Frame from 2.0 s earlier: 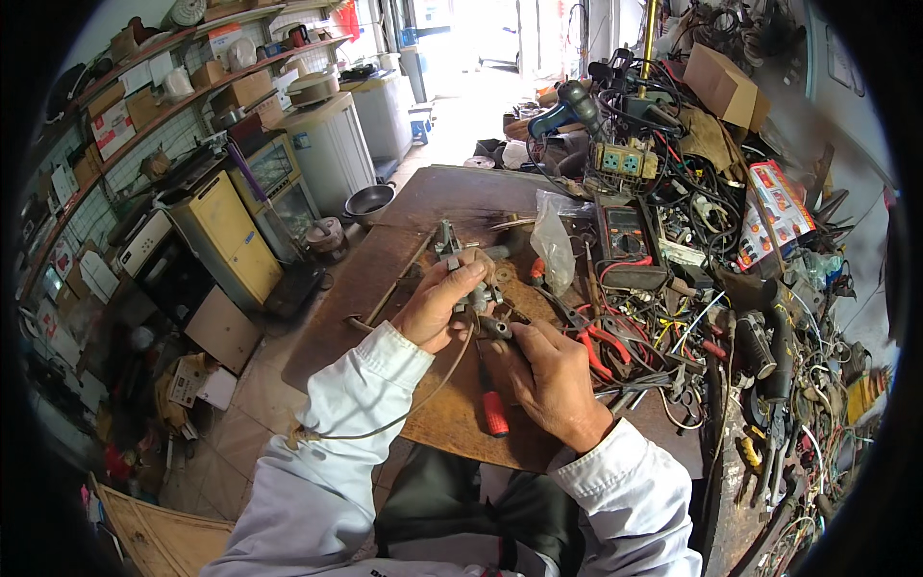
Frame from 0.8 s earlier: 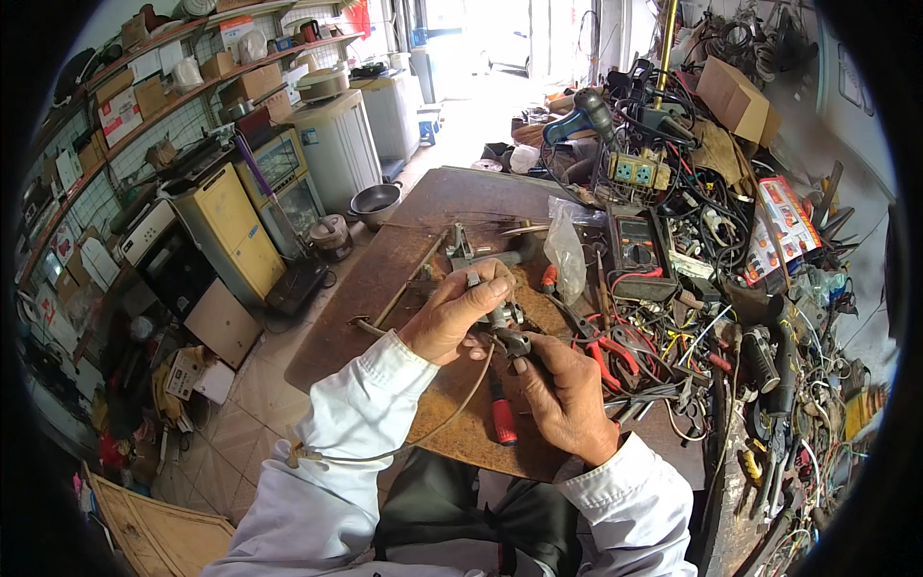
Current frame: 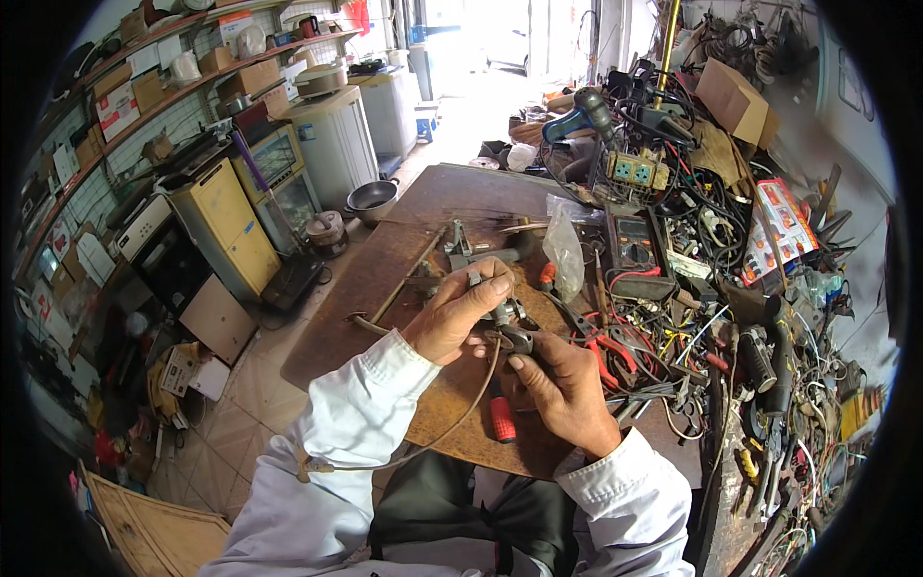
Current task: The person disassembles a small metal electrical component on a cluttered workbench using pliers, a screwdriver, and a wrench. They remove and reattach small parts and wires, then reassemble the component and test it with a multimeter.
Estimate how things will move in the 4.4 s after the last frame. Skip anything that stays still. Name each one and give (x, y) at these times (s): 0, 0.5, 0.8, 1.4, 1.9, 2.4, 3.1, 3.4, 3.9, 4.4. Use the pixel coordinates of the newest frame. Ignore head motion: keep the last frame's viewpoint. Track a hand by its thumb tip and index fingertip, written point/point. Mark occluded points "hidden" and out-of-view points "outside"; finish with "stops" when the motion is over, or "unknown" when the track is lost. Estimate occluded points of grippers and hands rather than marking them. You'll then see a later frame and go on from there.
grey metal valve with long thin tube: (498, 309) (495, 313) (494, 314) (500, 318) (499, 313) (492, 279) (485, 252) (465, 247) (491, 268) (503, 276)
adjustable steel wrench: (525, 348) (522, 348) (521, 351) (522, 355) (525, 351) (530, 339) (537, 319) (541, 319) (514, 343) (539, 340)
left hand: (501, 278)/(506, 293) (502, 282)/(503, 297) (503, 286)/(504, 301) (507, 296)/(506, 307) (518, 302)/(510, 315) (518, 290)/(524, 287) (474, 221)/(482, 236) (479, 243)/(471, 237) (508, 294)/(491, 250) (512, 294)/(501, 256)
right hand: (515, 359)/(513, 345) (513, 366)/(511, 345) (511, 362)/(515, 348) (507, 370)/(506, 356) (517, 369)/(527, 355) (512, 310)/(520, 309) (531, 323)/(529, 348) (523, 300)/(521, 309) (494, 349)/(502, 363) (543, 307)/(527, 328)

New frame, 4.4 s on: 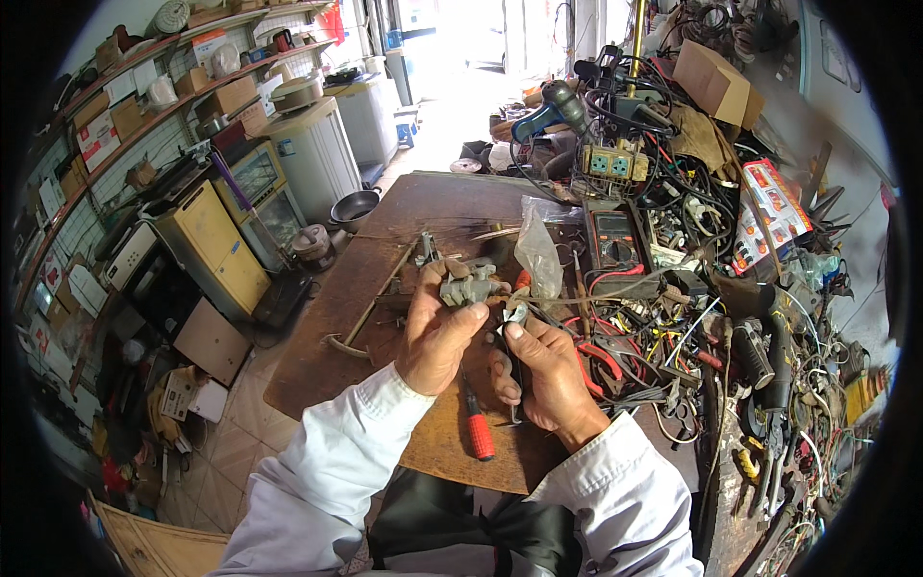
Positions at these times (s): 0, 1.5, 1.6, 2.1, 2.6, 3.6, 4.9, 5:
grey metal valve with long thin tube: (470, 290) (480, 301) (479, 303) (480, 299) (488, 303) (451, 281) (478, 307) (478, 309)
adjustable steel wrench: (513, 353) (506, 366) (505, 366) (523, 326) (528, 316) (515, 327) (506, 334) (507, 333)
left hand: (480, 308)/(468, 268) (491, 320)/(470, 281) (490, 321)/(468, 281) (486, 319)/(482, 283) (492, 318)/(496, 299) (439, 264)/(453, 257) (471, 287)/(482, 282) (471, 288)/(483, 282)
right hand: (515, 320)/(500, 342) (521, 322)/(499, 347) (520, 322)/(497, 345) (517, 328)/(509, 339) (528, 335)/(556, 327) (501, 317)/(499, 331) (495, 347)/(501, 350) (495, 348)/(501, 350)

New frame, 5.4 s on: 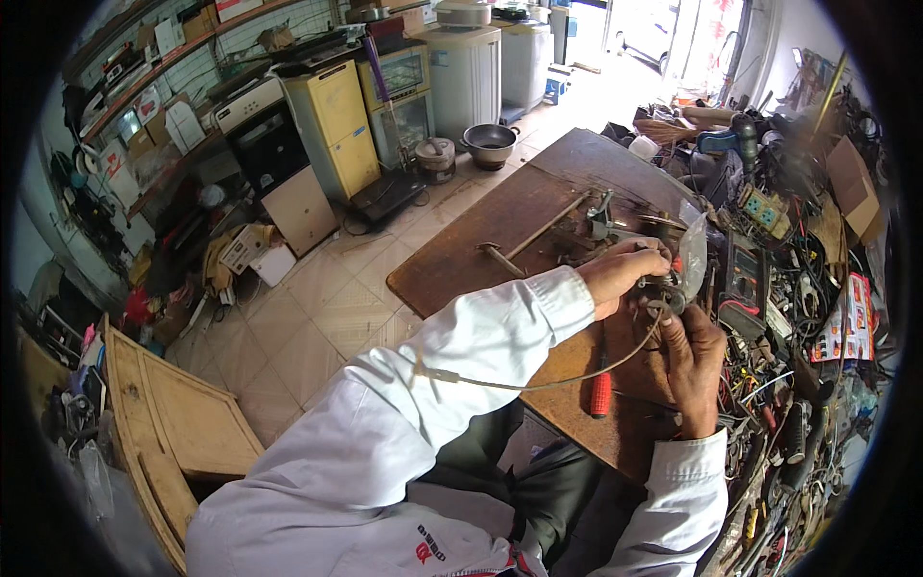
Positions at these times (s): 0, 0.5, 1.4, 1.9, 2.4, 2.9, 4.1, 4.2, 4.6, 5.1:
grey metal valve with long thin tube: (656, 283) (651, 289) (626, 260) (613, 256) (598, 256) (595, 255) (606, 256) (611, 259) (656, 282) (649, 276)
adjustable steel wrench: (672, 307) (674, 308) (669, 321) (666, 326) (631, 334) (635, 353) (647, 358) stops
left hand: (666, 262)/(669, 260) (663, 284)/(659, 288) (638, 268)/(635, 265) (627, 228)/(622, 231) (609, 228)/(606, 230) (603, 233)/(602, 237) (613, 233)/(612, 237) (620, 243)/(617, 240) (661, 302)/(659, 269) (661, 295)/(661, 263)
right hand: (662, 314)/(667, 332) (686, 322)/(696, 310) (686, 259)/(703, 258) (658, 334)/(675, 342) (638, 350)/(652, 346) (640, 349)/(660, 339) (767, 334)/(760, 310) (742, 333)/(732, 315) (685, 344)/(682, 352) (778, 337)/(768, 330)

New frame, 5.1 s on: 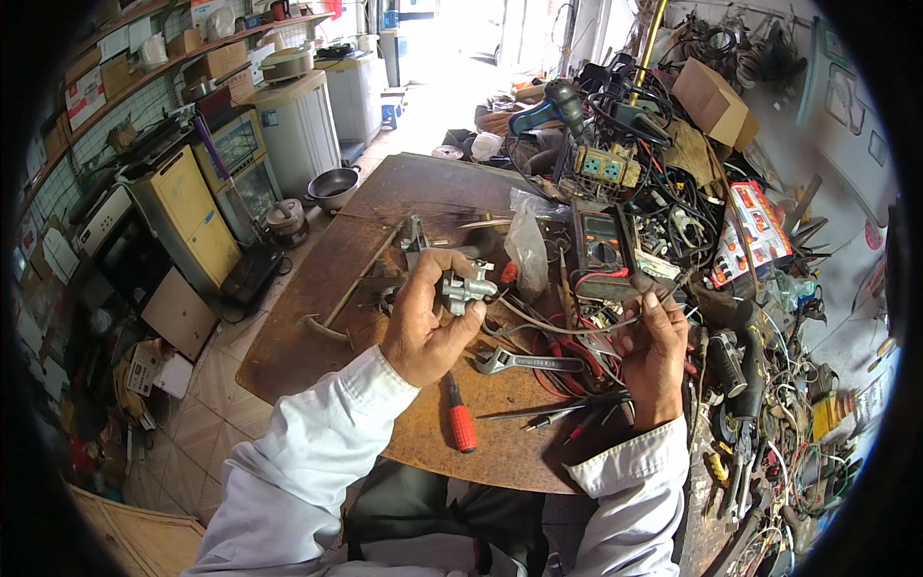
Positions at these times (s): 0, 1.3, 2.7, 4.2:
grey metal valve with long thin tube: (467, 290) (420, 254) (456, 268) (433, 256)
left hand: (483, 306)/(471, 274) (431, 249)/(417, 237) (468, 279)/(462, 254) (436, 260)/(434, 243)
right hand: (654, 292)/(640, 288) (538, 386)/(517, 360) (532, 352)/(521, 318) (531, 368)/(513, 334)

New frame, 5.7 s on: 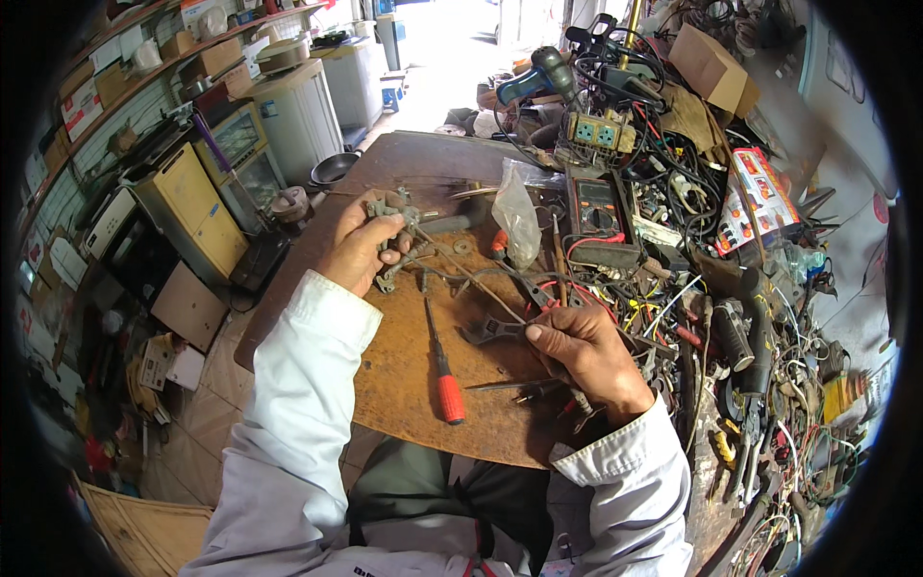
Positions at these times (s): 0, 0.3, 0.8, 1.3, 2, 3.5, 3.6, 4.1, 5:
grey metal valve with long thin tube: (392, 218) (387, 218) (385, 213) (386, 216) (379, 208) (392, 213) (394, 213) (399, 240) (439, 228)
left hand: (398, 217)/(398, 205) (389, 214)/(389, 202) (394, 214)/(392, 202) (395, 214)/(391, 203) (386, 206)/(381, 193) (402, 218)/(397, 203) (402, 217)/(397, 203) (413, 225)/(414, 220) (455, 242)/(442, 213)
right hand: (531, 334)/(531, 345) (539, 348)/(527, 334) (549, 352)/(536, 341) (580, 320)/(578, 303) (665, 278)/(654, 272) (669, 268)/(651, 300) (667, 269)/(654, 299) (664, 282)/(661, 290) (692, 268)/(674, 296)

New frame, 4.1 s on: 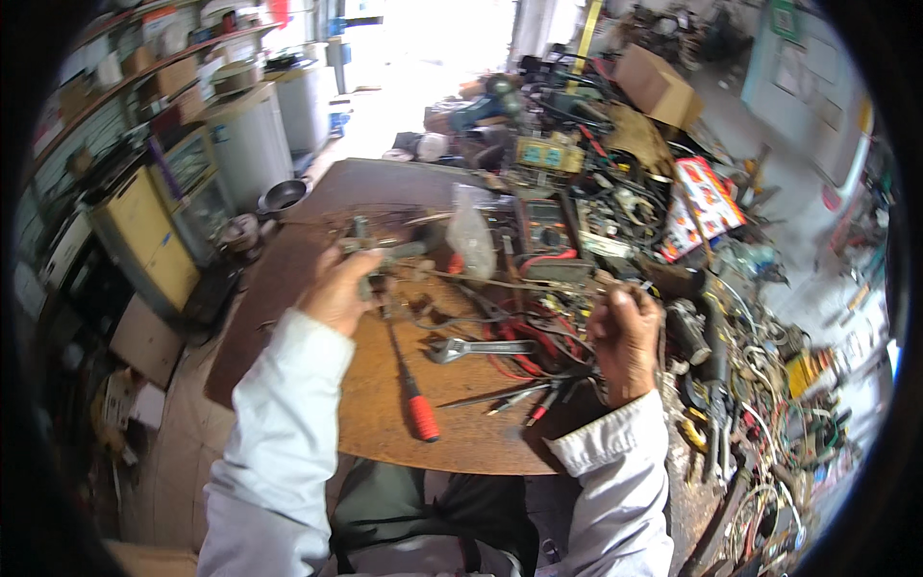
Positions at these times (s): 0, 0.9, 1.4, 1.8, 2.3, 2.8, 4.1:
grey metal valve with long thin tube: (366, 267) (404, 254) (399, 260) (434, 271) (435, 263) (441, 267) (443, 291)
left hand: (378, 251)/(379, 246) (422, 267)/(408, 240) (418, 260)/(412, 251) (447, 285)/(438, 255) (448, 283)/(432, 250) (456, 291)/(428, 254) (460, 309)/(458, 266)
right hand: (621, 292)/(619, 299) (646, 276)/(630, 303) (643, 288)/(629, 279) (551, 280)/(539, 302) (547, 283)/(536, 284) (550, 281)/(528, 290) (538, 291)/(520, 296)

